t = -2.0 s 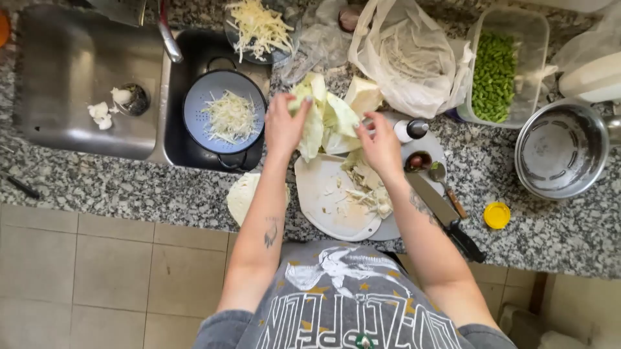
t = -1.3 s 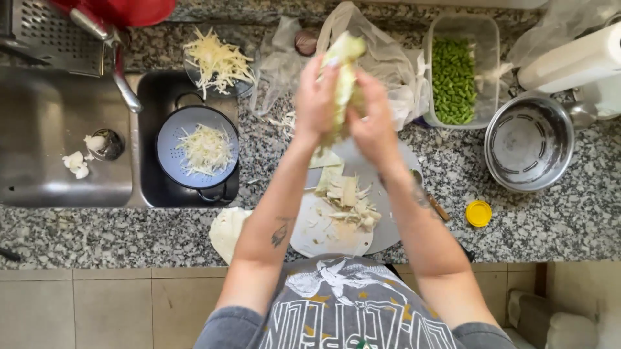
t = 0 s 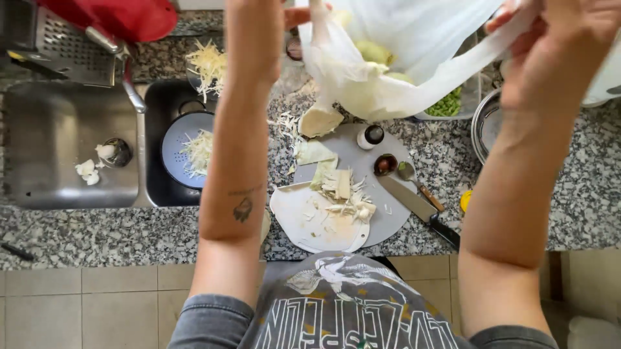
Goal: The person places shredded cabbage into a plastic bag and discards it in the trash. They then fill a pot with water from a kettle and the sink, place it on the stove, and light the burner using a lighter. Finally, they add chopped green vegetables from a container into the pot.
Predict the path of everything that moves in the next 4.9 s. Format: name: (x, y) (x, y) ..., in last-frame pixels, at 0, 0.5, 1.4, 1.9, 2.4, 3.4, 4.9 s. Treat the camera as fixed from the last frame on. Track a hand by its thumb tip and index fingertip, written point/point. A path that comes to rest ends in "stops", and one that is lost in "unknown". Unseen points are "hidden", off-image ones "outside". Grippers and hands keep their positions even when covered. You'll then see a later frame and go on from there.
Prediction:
white plastic bag: (398, 53) (256, 218) outside outside outside (250, 332) outside
bunch of cabbage leaves: (376, 66) (201, 259) outside outside (261, 348) (249, 324) outside
dark avocado peel with pit: (385, 165) (385, 165) outside outside outside outside outside
small cabbage wedge: (319, 120) (319, 120) (319, 120) (319, 120) (309, 127) (368, 79) (368, 79)
flat cabbage leaf pieces: (314, 153) (314, 153) (314, 153) (314, 153) (314, 153) (303, 161) outside
left hand: (301, 27)/(282, 16) (310, 220)/(268, 194) outside outside outside outside outside
right hand: outside (476, 119)/(496, 124) outside (342, 191)/(336, 182) (333, 128)/(306, 119) (302, 174)/(289, 156) (317, 275)/(299, 270)

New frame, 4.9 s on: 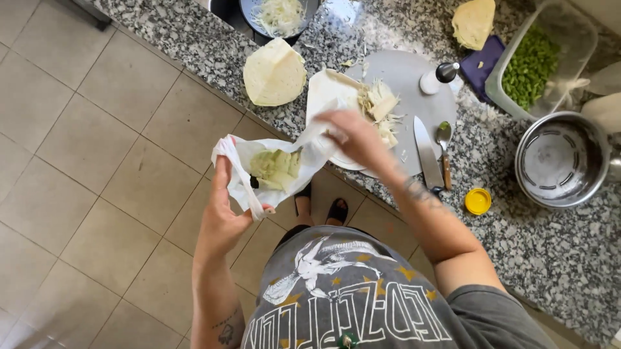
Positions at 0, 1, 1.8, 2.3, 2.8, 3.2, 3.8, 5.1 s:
white plastic bag: (269, 170) (279, 174) (276, 175) (284, 172) (268, 170) (268, 166) (257, 165) (223, 207)
white cutting board: (338, 111) (338, 111) (338, 111) (338, 111) (338, 111) (350, 124) (384, 29) (266, 131)
chunky cabbage scraps: (379, 105) (399, 90) (279, 180) (284, 176) (272, 176) (269, 163) (261, 170) (238, 205)
left hand: (279, 207)/(225, 146) (293, 212)/(244, 147) (302, 205)/(249, 140) (296, 203)/(245, 140) (299, 199)/(250, 136) (282, 203)/(231, 146) (269, 199)/(204, 145) (245, 225)/(155, 168)
right hand: (325, 137)/(314, 121) (399, 97)/(397, 74) (294, 181)/(266, 164) (382, 140)/(379, 120) (284, 183)/(272, 156) (348, 81)/(356, 78) (435, 13)/(440, 18) (303, 111)/(306, 99)

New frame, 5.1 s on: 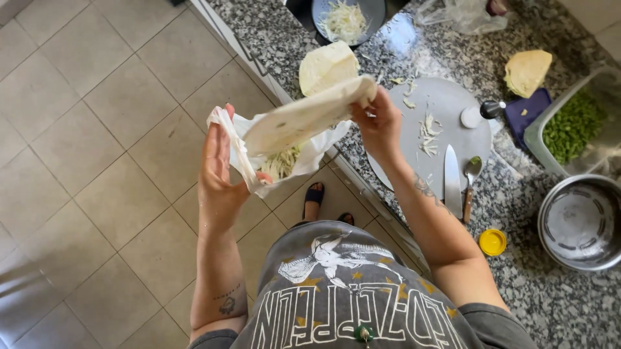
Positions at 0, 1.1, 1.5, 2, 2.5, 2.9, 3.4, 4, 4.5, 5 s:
white plastic bag: (267, 160) (266, 106) (262, 98) (272, 103) (287, 130) (304, 144) (311, 153) (303, 160) (300, 159) (307, 167)
white cutting board: (309, 116) (459, 57) stops
chunky cabbage scraps: (279, 163) (274, 109) (267, 100) (281, 107) (292, 134) (312, 148) (317, 156) (308, 161) (308, 164) (307, 167)
thin cabbage shreds: (428, 134) (428, 134) (428, 134) (428, 134) (428, 134) (428, 134) (410, 141) (392, 147) hidden hidden
left hand: (282, 180)/(219, 110) (254, 138)/(215, 86) (254, 128)/(216, 77) (258, 135)/(221, 85) (274, 163)/(241, 104) (286, 180)/(258, 115) (295, 193)/(269, 124) (291, 198)/(259, 131) (314, 208)/(269, 132) (304, 207)/(272, 133)
right hand: (350, 102)/(357, 92) (446, 68)/(441, 77) (378, 72)/(411, 67) (396, 87)/(395, 85) (384, 121)/(393, 103) (422, 119)/(428, 106) (416, 152)/(436, 141) (384, 144)/(389, 150) (273, 177)/(272, 168) (413, 149)/(416, 133)

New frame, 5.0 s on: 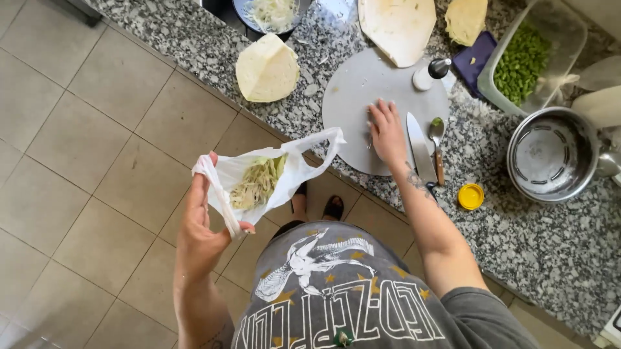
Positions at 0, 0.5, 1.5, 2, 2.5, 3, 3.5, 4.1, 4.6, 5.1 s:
white plastic bag: (254, 184) (245, 185) (110, 174) outside outside outside outside outside outside outside
chunky cabbage scraps: (255, 184) (248, 185) (126, 179) outside outside outside outside outside outside outside
left hand: (262, 228)/(206, 159) (257, 225)/(200, 159) (111, 202)/(63, 151) outside outside outside outside outside outside outside
right hand: (371, 124)/(371, 106) (378, 160)/(371, 163) (195, 162)/(162, 153) (142, 8)/outside outside outside outside outside outside outside

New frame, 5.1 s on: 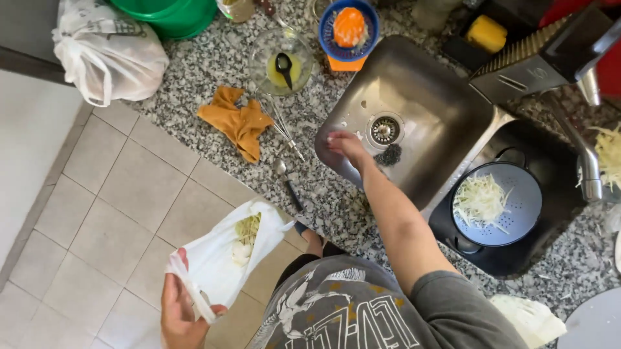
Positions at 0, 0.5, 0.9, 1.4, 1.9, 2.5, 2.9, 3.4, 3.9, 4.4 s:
white plastic bag: (225, 257) (222, 251) (210, 251) (214, 253) (216, 256) (214, 262) (201, 281) (179, 336) outside (199, 336)
chunky cabbage scraps: (246, 233) (246, 226) (232, 226) (242, 227) (245, 232) (242, 234) (209, 273) (206, 292) (202, 313) (198, 334)
white eggshells: (240, 252) (237, 239) (229, 246) (235, 241) (236, 246) (234, 250) hidden hidden hidden hidden
steel wool scourer: (388, 155) (388, 155) (388, 155) (385, 169) (390, 181) stops
metal sink strainer: (384, 129) (384, 129) (384, 129) (384, 129) (384, 129) (382, 127) (317, 182) (231, 274) (253, 258) (274, 244)
left hand: (226, 309)/(176, 255) (223, 307)/(165, 253) (213, 314)/(152, 263) (215, 313)/(158, 260) (218, 318)/(159, 265) (219, 326)/(158, 270) (236, 311)/(157, 274) outside/(128, 313) outside/(158, 332) outside/(188, 286)
right hand: (329, 143)/(328, 137) (342, 121)/(348, 113) (356, 126)/(362, 104) (383, 164)/(382, 160) (368, 149)/(376, 127) (386, 132)/(391, 127) (312, 191)/(309, 180) (237, 283)/(224, 270) (241, 286)/(246, 284) (275, 254)/(280, 249)

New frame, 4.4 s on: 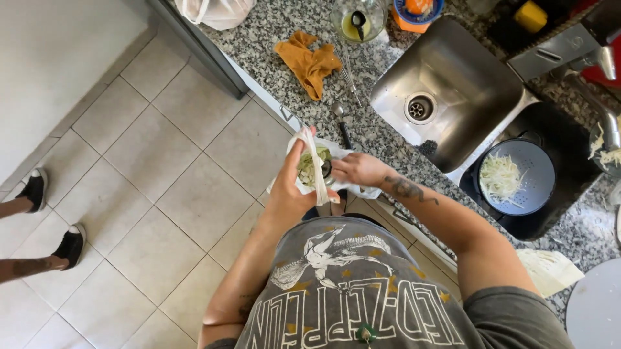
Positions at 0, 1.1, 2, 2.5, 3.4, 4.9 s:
white plastic bag: (310, 167) (337, 147) (373, 246) outside outside outside
chunky cabbage scraps: (310, 165) (340, 145) (369, 246) outside hidden hidden
metal sink strainer: (328, 170) (427, 108) (422, 108) (422, 108) hidden hidden
left hand: (353, 192)/(305, 126) (340, 178)/(298, 115) (335, 282)/(364, 222) outside outside outside
right hand: (332, 173)/(336, 171) (432, 119)/(440, 119) (369, 256)/(395, 240) outside outside outside

